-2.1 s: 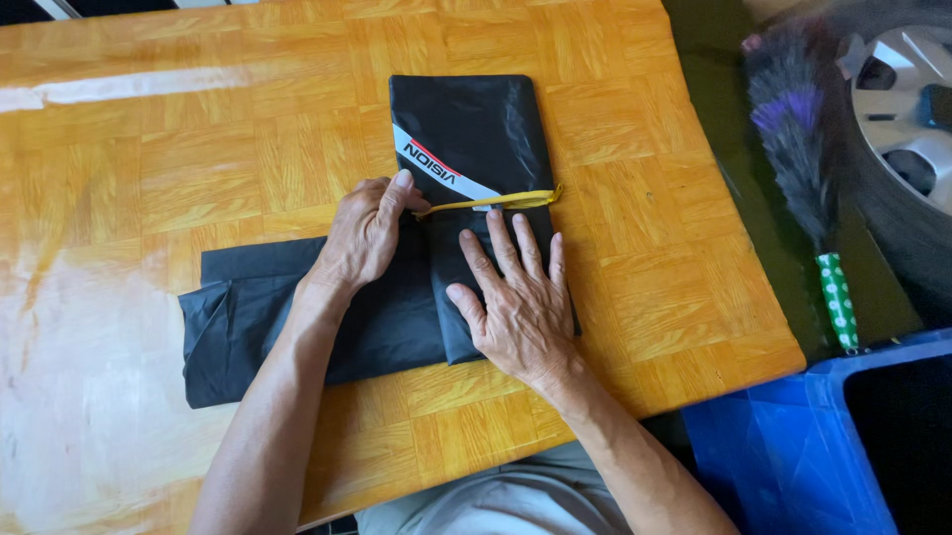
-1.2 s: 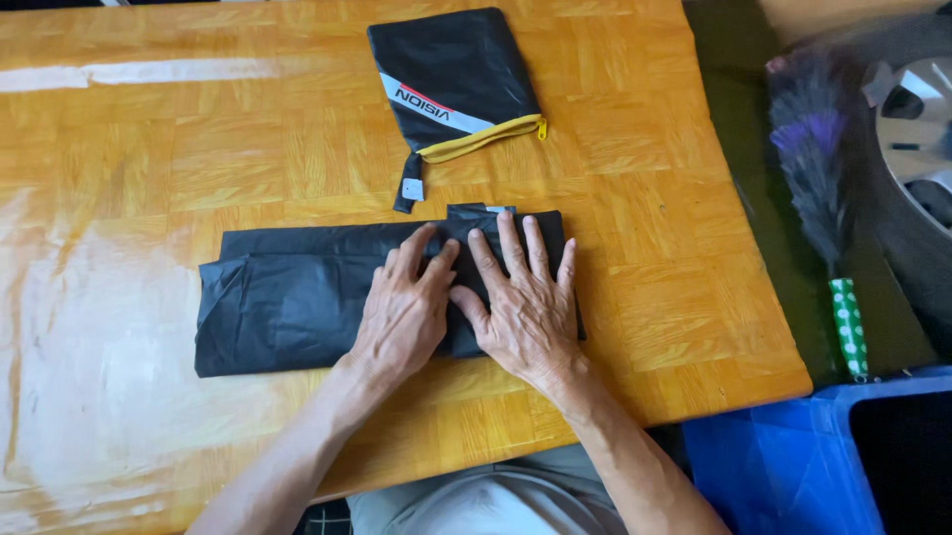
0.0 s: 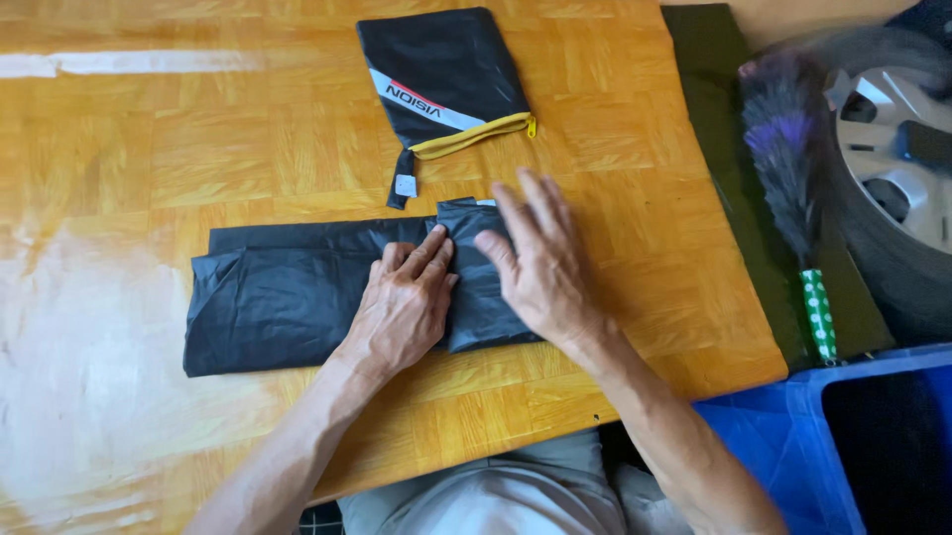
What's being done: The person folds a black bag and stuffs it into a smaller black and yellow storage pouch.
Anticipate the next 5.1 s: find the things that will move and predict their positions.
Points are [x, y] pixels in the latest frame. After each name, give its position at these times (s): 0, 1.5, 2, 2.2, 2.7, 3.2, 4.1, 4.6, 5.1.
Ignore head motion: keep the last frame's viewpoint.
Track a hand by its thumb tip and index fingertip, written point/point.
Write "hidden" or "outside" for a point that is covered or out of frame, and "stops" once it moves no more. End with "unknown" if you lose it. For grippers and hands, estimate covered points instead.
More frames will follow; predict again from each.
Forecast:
black folded fabric bag: [379, 291] [382, 291] [387, 299] [388, 303] [403, 290] [437, 282] stops
left hand: [452, 280]/[451, 242] [386, 248]/[395, 231] [259, 352]/[109, 382] [289, 330]/[146, 377] [283, 292]/[256, 298] [308, 325]/[304, 261] [345, 344]/[342, 297] [317, 278]/[352, 232] [395, 284]/[352, 223]
right hand: [481, 228]/[493, 184] [425, 297]/[425, 238] stops

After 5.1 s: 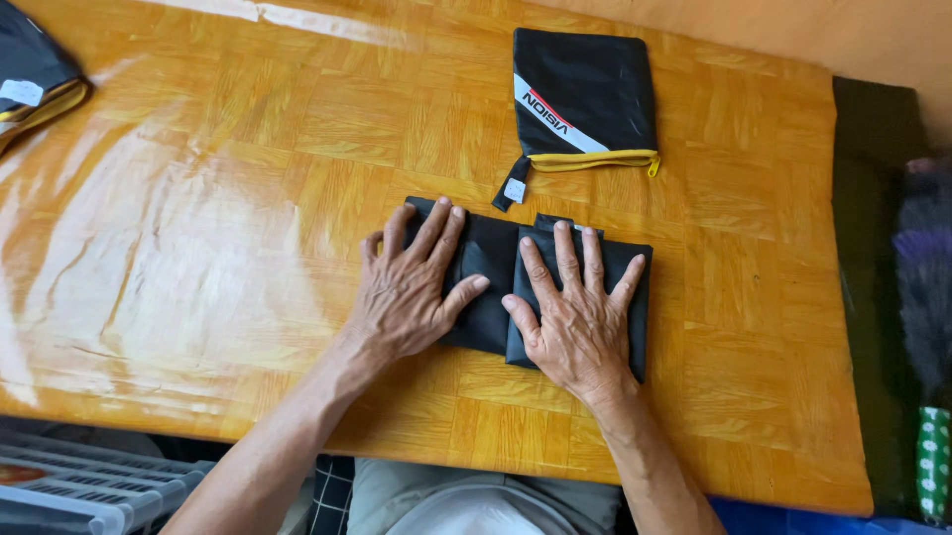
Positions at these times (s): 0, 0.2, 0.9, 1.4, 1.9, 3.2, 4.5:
black folded fabric bag: [519, 290] [519, 285] [533, 303] [529, 298] [529, 299] [477, 296] [472, 299]
left hand: [482, 278]/[459, 210] [470, 269]/[459, 216] [507, 335]/[539, 285] [507, 335]/[537, 285] [504, 334]/[531, 284] [487, 365]/[465, 254] [435, 317]/[450, 251]
right hand: [503, 298]/[521, 240] [512, 294]/[522, 242] [538, 298]/[546, 240] [650, 235]/[647, 246] [682, 287]/[651, 280] [508, 365]/[523, 301] [517, 386]/[488, 303]

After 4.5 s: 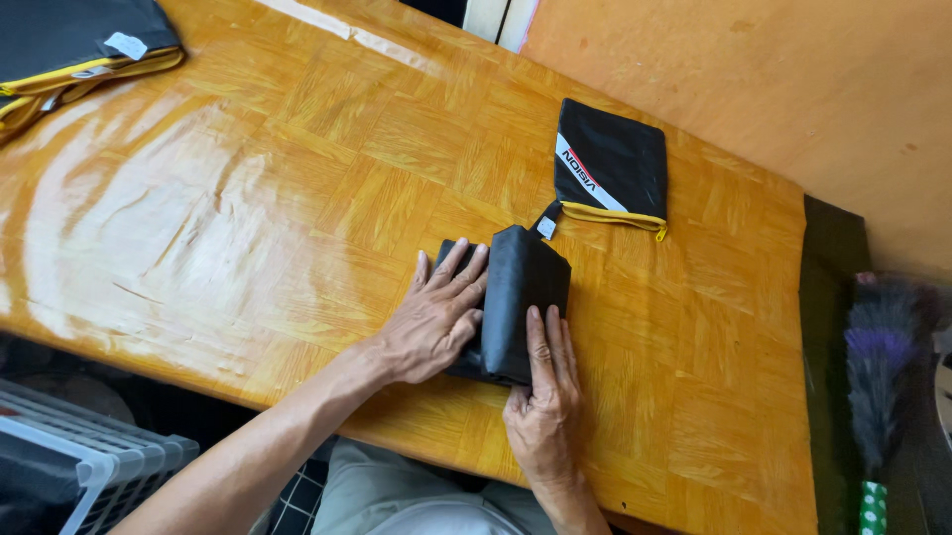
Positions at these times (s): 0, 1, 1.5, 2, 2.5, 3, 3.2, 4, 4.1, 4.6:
black folded fabric bag: [513, 309] [505, 312] [488, 307] [476, 309] [480, 309] [534, 334] [546, 351] [566, 376] [580, 366] [569, 390]
left hand: [474, 320]/[497, 266] [475, 361]/[478, 234] [458, 356]/[444, 296] [461, 370]/[441, 297] [468, 318]/[422, 252] [472, 362]/[475, 312] [513, 382]/[497, 303] [528, 390]/[517, 332] [527, 384]/[520, 325] [543, 361]/[527, 342]
right hand: [539, 396]/[535, 312] [501, 284]/[503, 302] [462, 269]/[462, 227] [457, 271]/[456, 231] [454, 272]/[467, 222] [551, 346]/[584, 292] [559, 364]/[597, 312] [521, 425]/[598, 342] [514, 400]/[575, 343] [509, 297]/[543, 312]

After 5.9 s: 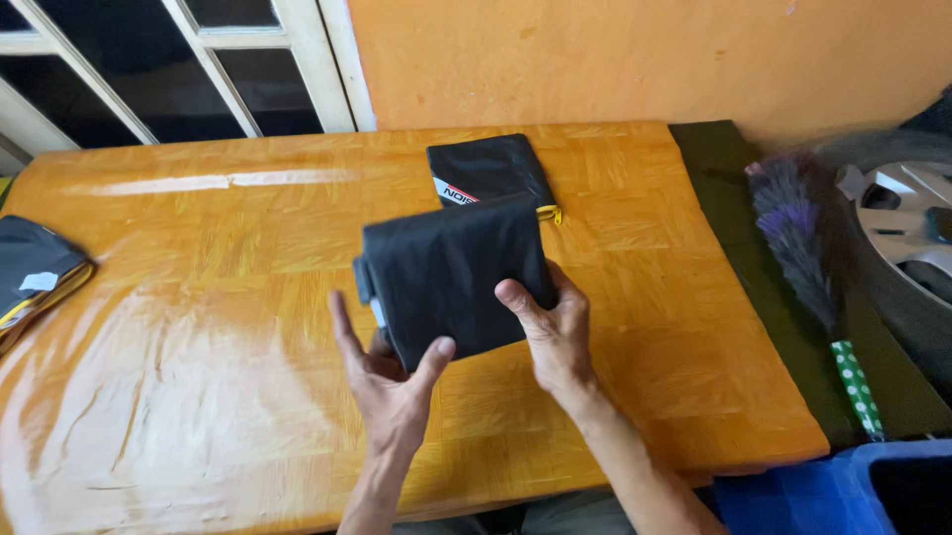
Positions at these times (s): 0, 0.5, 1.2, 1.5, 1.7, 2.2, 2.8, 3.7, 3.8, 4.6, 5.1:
black folded fabric bag: [457, 279] [452, 358] [486, 329] [495, 316] [497, 317] [488, 312] [474, 334] [478, 335] [458, 315] [423, 260] [450, 265]
left hand: [452, 337]/[373, 294] [499, 417]/[465, 378] [465, 275]/[459, 281] [459, 258]/[444, 254] [463, 259]/[456, 261] [476, 266]/[462, 254] [474, 299]/[464, 285] [467, 266]/[467, 253] [432, 249]/[434, 247] [346, 224]/[349, 223] [396, 239]/[392, 230]
right hand: [499, 275]/[515, 254] [557, 291]/[525, 274] [504, 228]/[517, 253] [497, 228]/[507, 257] [501, 229]/[506, 256] [495, 226]/[503, 246] [462, 256]/[481, 272] [452, 292]/[472, 260] [482, 264]/[484, 251] [483, 236]/[475, 258] [469, 244]/[499, 212]

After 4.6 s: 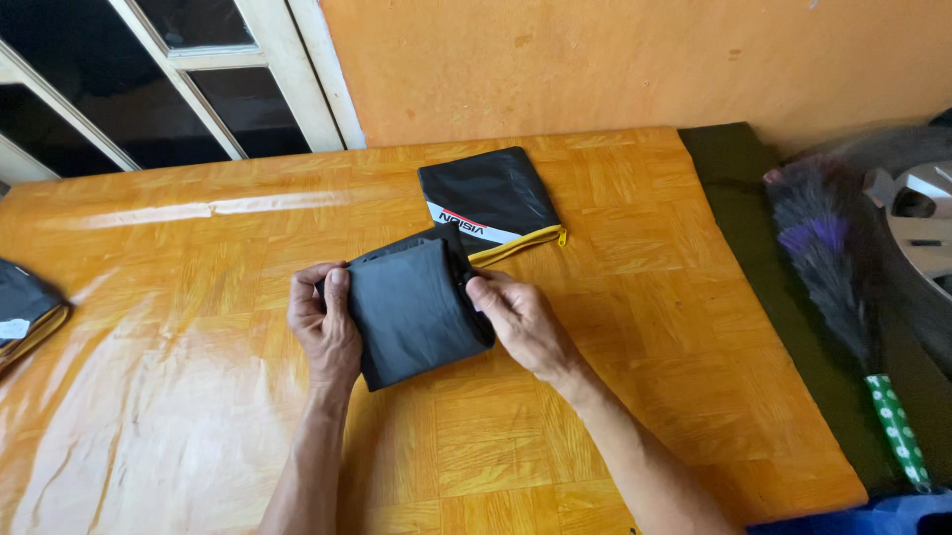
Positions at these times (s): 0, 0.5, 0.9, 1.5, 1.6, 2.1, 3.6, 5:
black folded fabric bag: [414, 308] [442, 316] [443, 325] [443, 326] [443, 327] [441, 332] [449, 333] [463, 320]
left hand: [330, 271]/[333, 268] [383, 288]/[378, 279] [387, 286]/[384, 281] [387, 284]/[387, 279] [386, 282]/[387, 279] [373, 278]/[378, 278] [401, 290]/[396, 287] [460, 307]/[433, 302]
right hand: [477, 282]/[470, 303] [461, 295]/[494, 256] [460, 298]/[492, 283] [462, 297]/[499, 258] [461, 299]/[496, 249] [491, 278]/[483, 250] [477, 279]/[488, 293] [477, 283]/[501, 247]

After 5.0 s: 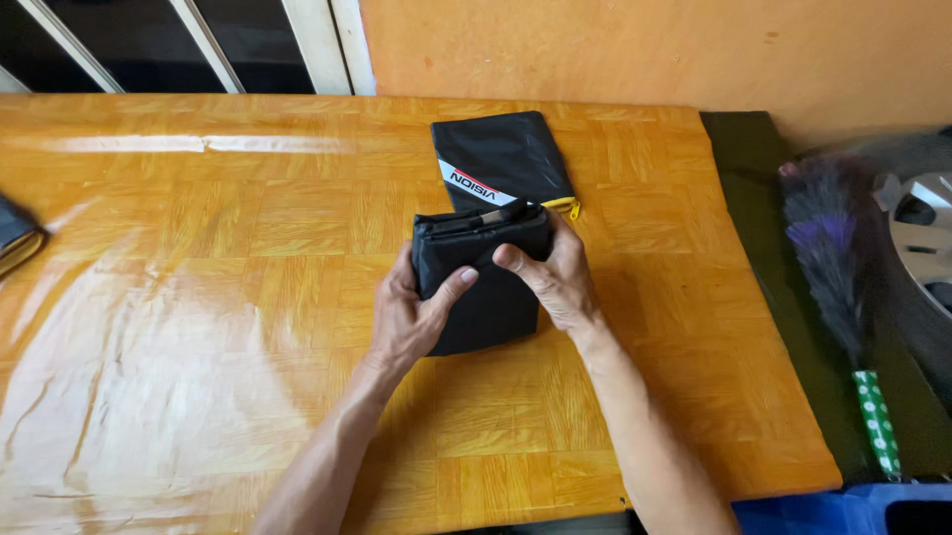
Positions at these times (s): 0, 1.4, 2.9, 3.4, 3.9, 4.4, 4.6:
black folded fabric bag: [478, 282] [487, 293] [508, 245] [495, 294] [481, 302] [499, 330] [500, 329]
left hand: [477, 268]/[448, 261] [457, 259]/[423, 236] [517, 320]/[463, 281] [501, 337]/[459, 249] [478, 288]/[450, 246] [511, 306]/[481, 254] [534, 334]/[483, 262]
right hand: [496, 245]/[521, 211] [532, 212]/[527, 232] [591, 205]/[537, 220] [561, 243]/[554, 229] [540, 229]/[521, 228] [510, 248]/[528, 257] [511, 248]/[526, 259]

